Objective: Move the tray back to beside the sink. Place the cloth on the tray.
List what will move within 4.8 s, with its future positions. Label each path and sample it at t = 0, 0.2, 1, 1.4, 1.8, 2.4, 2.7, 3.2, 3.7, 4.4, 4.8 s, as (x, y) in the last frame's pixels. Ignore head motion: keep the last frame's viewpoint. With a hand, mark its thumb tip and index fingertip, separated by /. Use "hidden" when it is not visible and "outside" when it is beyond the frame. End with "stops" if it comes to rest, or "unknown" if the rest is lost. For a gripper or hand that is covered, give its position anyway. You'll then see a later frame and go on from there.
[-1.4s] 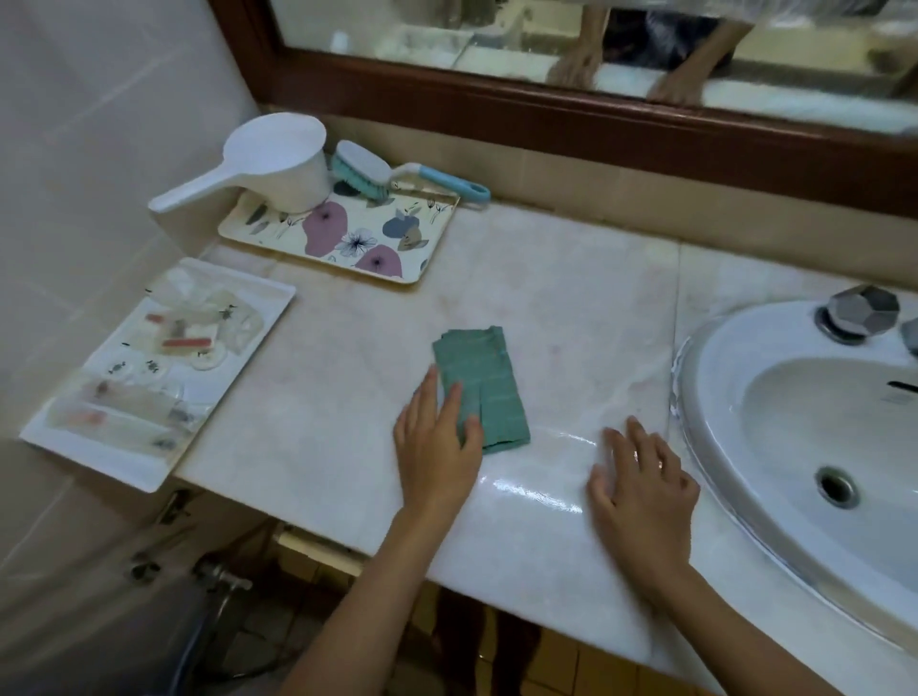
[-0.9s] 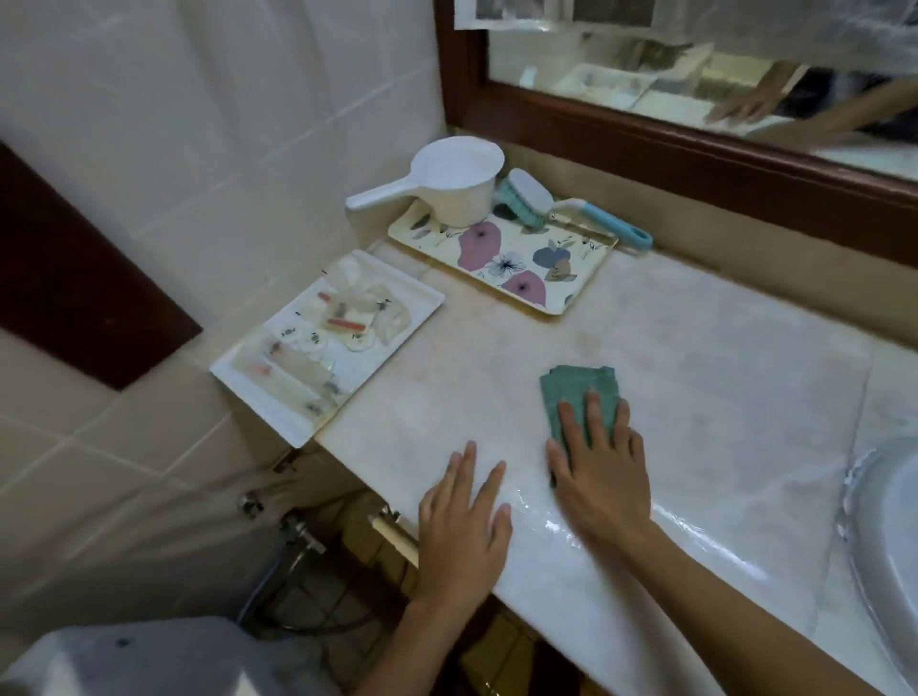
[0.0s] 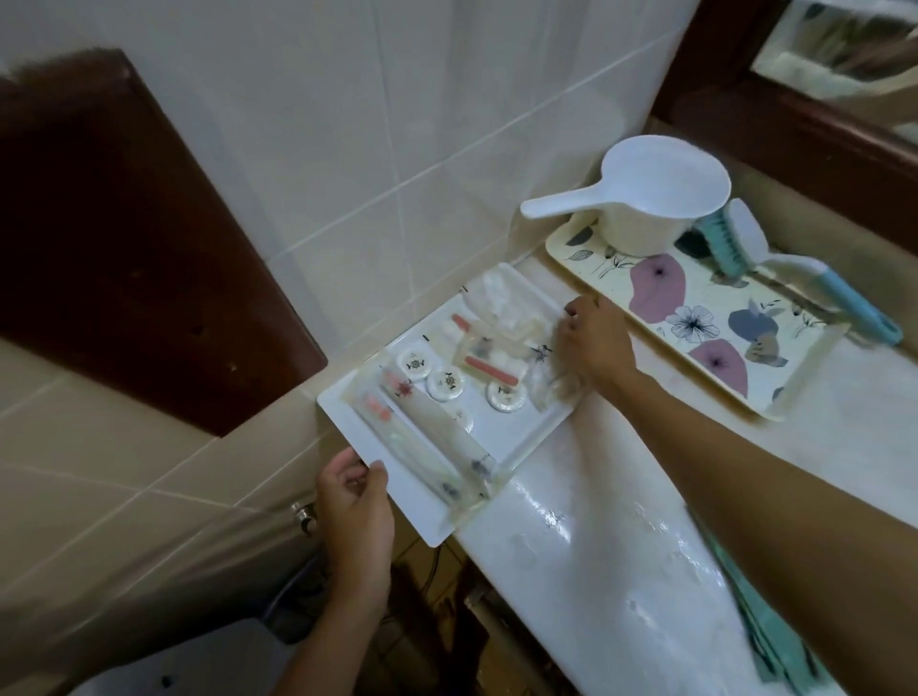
white tray of toiletries: (456, 399) (458, 403) outside hidden hidden hidden hidden outside hidden hidden hidden
left hand: (379, 462)/(363, 448) (375, 463)/(359, 448) outside outside outside outside outside outside outside outside outside
right hand: (570, 319)/(564, 325) (587, 336)/(573, 327) outside unknown

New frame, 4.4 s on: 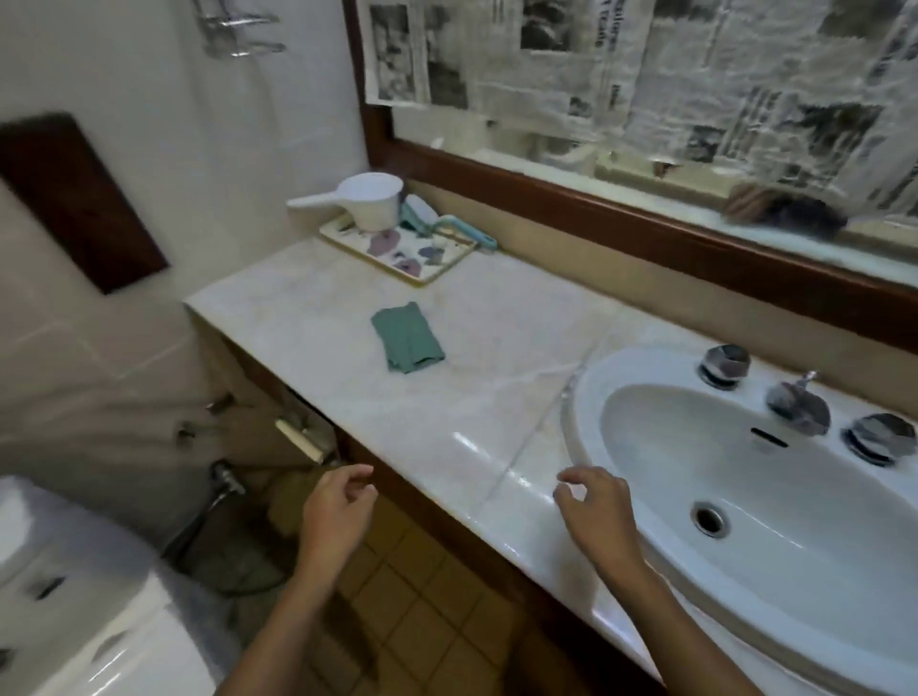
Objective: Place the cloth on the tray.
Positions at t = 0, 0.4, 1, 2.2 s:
green cloth: (407, 337) (407, 337) (405, 349) (401, 264)
left hand: (369, 484)/(375, 469) (309, 385)/(314, 371) (325, 357)/(331, 341) (343, 318)/(354, 307)
right hand: (560, 484)/(553, 475) (429, 363)/(430, 357) (414, 331)/(414, 331) (402, 251)/(410, 244)

